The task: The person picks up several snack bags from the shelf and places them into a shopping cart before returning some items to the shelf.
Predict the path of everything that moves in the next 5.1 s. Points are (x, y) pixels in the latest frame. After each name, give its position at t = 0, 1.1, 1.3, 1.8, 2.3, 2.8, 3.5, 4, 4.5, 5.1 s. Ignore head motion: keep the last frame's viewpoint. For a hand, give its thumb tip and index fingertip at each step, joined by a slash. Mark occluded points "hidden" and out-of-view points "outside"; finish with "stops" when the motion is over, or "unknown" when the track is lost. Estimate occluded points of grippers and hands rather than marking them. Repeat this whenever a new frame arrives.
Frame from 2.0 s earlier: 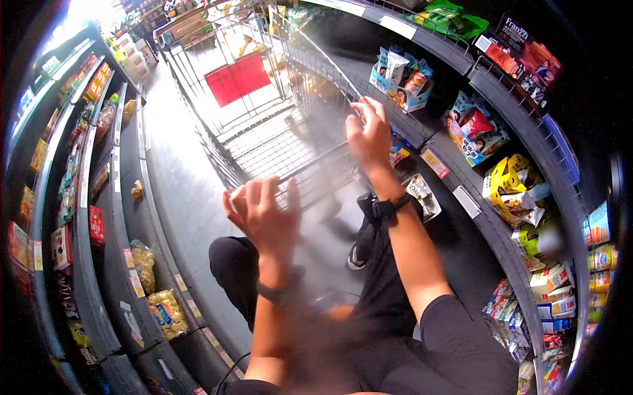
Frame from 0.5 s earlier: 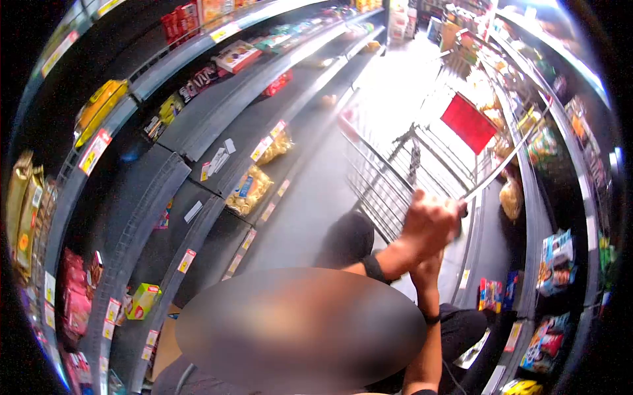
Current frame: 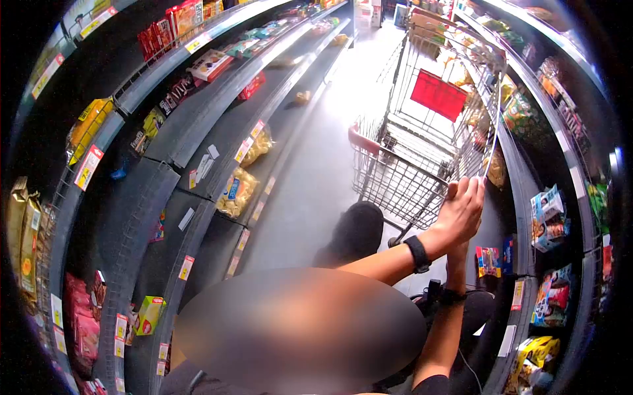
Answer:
metal shopping cart: (430, 138) (467, 147) stops
blue and orange snack bag: (554, 231) (554, 231) (554, 231) (561, 228) (566, 224) (560, 199) (508, 154) hidden hidden (493, 175)
left hand: (474, 210)/(479, 180) (543, 244)/(553, 233) (544, 240)/(550, 232) (561, 235)/(560, 222) (562, 240)/(566, 220) (559, 261)/(569, 200) (542, 213)/(539, 184) (541, 216)/(539, 195) (540, 201)/(536, 187) (551, 209)/(551, 203)
right hand: (446, 213)/(454, 198) (553, 242)/(558, 243) (554, 242)/(559, 243) (560, 235)/(563, 233) (561, 233)/(568, 231) (557, 211)/(566, 198) (527, 189)/(531, 182) (529, 196)/(530, 189) (530, 185)/(532, 179) (556, 216)/(564, 215)

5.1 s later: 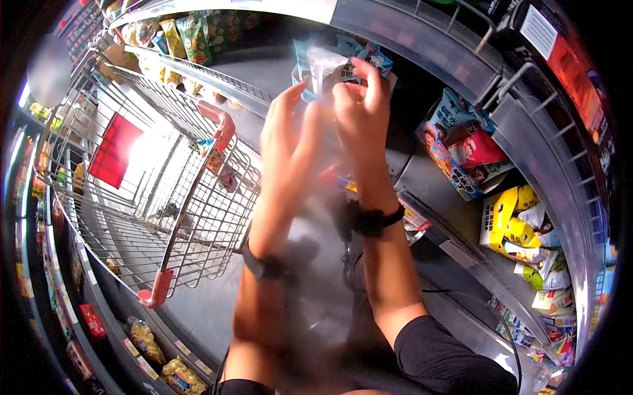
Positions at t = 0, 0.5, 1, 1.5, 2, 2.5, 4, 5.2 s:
white snack bag: (325, 69) (322, 57) (261, 62) (146, 151) hidden hidden hidden hidden
light blue snack bag: (347, 95) (347, 95) (347, 95) (347, 95) (347, 95) hidden (166, 111) (229, 201)
left hand: (307, 106)/(302, 89) (321, 82)/(306, 62) (284, 130)/(234, 73) (169, 195)/(143, 161) (181, 173)/(184, 143) (265, 137)/(264, 112) (181, 225)/(167, 177) (279, 133)/(290, 120)
right hand: (337, 86)/(351, 62) (334, 78)/(339, 58) (309, 119)/(299, 56) (187, 177)/(164, 141) (198, 157)/(190, 147) (286, 113)/(290, 96) (195, 187)/(192, 131) (273, 127)/(284, 105)

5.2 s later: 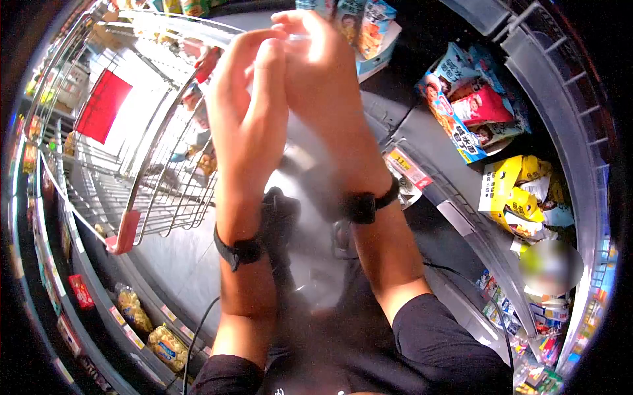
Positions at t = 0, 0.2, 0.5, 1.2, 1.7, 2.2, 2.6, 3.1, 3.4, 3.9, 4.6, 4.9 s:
blue and orange snack bag: (374, 28) (374, 28) (374, 28) (374, 28) (382, 21) (376, 20) (369, 17) outside (134, 44) hidden hidden hidden
left hand: (270, 43)/(283, 36) (331, 37)/(353, 38) (414, 67)/(422, 66) (368, 74)/(373, 63) (370, 74)/(369, 56) (372, 66)/(371, 31) (383, 73)/(379, 34) (306, 43)/outside (166, 77)/(143, 54) (157, 100)/(151, 92) (287, 41)/(284, 18) (301, 22)/(295, 10)
right hand: (264, 46)/(279, 29) (353, 31)/(358, 21) (440, 46)/(449, 36) (375, 30)/(392, 19) (384, 26)/(407, 4) (384, 28)/(389, 12) (388, 19)/(384, 9) (304, 17)/outside (150, 96)/(123, 47) (156, 114)/(151, 85) (306, 21)/(322, 1) (306, 14)/(320, 1)

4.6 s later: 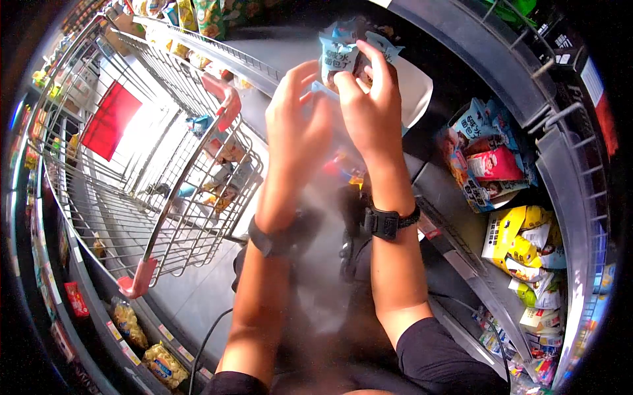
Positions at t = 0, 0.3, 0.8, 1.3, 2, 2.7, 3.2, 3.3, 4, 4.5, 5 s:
light blue snack bag: (338, 62) (339, 52) (340, 36) (293, 34) (180, 124) (231, 154) stops
blue and orange snack bag: (344, 32) (344, 32) (344, 32) (344, 32) (344, 32) (344, 32) (344, 32) (344, 32) (344, 28) (339, 19) (273, 23)
left hand: (319, 93)/(317, 65) (332, 69)/(325, 52) (350, 63)/(326, 29) (285, 125)/(231, 71) (174, 156)/(140, 134) (243, 127)/(213, 98) (323, 88)/(318, 63) (326, 78)/(323, 59) (339, 42)/(337, 34) (354, 49)/(330, 20) (313, 88)/(275, 31)
right hand: (340, 71)/(356, 48) (338, 60)/(351, 44) (344, 46)/(361, 15) (289, 132)/(318, 8) (173, 146)/(170, 87) (244, 115)/(249, 65) (325, 62)/(339, 39) (330, 57)/(344, 39) (334, 38)/(352, 28) (329, 36)/(350, 14) (281, 74)/(310, 15)

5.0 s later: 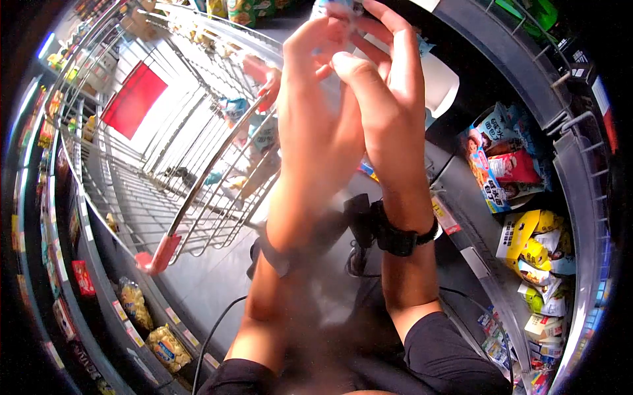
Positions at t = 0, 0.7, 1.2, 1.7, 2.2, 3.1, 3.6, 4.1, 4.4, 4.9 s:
blue and orange snack bag: (336, 12) (335, 267) hidden hidden hidden (197, 127) (205, 181) (212, 209) stops
light blue snack bag: (409, 58) (409, 58) (409, 58) (409, 58) (409, 58) (409, 58) (409, 58) (409, 58) (395, 52) (402, 47)
left hand: (369, 75)/(334, 19) (314, 128)/(313, 106) (314, 230)/(312, 228) (323, 249)/(309, 242) (322, 232)/(306, 225) (173, 255)/(126, 215) (248, 206)/(233, 168) (396, 56)/(397, 39) (401, 55)/(396, 38) (415, 88)/(395, 30)
right hand: (344, 58)/(366, 10) (294, 113)/(288, 103) (325, 217)/(324, 218) (325, 258)/(329, 249) (329, 246)/(333, 235) (198, 215)/(210, 130) (289, 175)/(323, 108) (428, 54)/(434, 44) (414, 42)/(413, 39) (426, 86)/(454, 52)

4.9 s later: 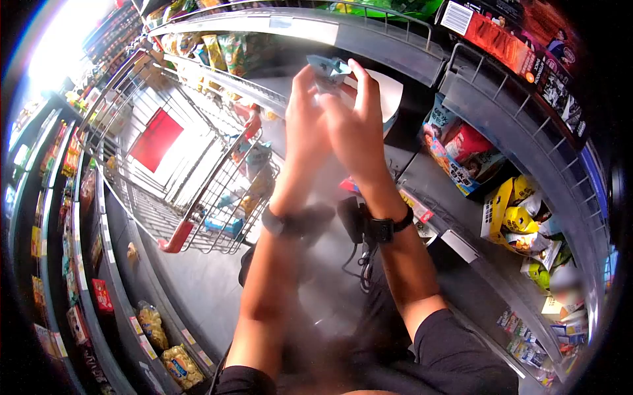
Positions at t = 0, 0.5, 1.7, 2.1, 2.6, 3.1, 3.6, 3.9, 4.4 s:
light blue snack bag: (329, 75) (212, 119) (262, 165) stops
red snack bag: (467, 143) (467, 143) (467, 143) (467, 143) (467, 143) (467, 143) (466, 142) (465, 141) (440, 130)
left hand: (336, 99)/(316, 66) (220, 146)/(191, 116) (432, 211)/(456, 192) (425, 245)/(447, 235) (380, 210)/(392, 202) (393, 136)/(399, 127) (418, 168)/(424, 150) (440, 178)/(446, 145) (451, 186)/(445, 138)
right hand: (329, 94)/(351, 66) (224, 155)/(234, 108) (402, 216)/(414, 211) (409, 235)/(426, 227) (298, 201)/(286, 199) (388, 134)/(376, 135) (472, 127)/(474, 119) (465, 138)/(475, 127) (451, 130)/(450, 129)

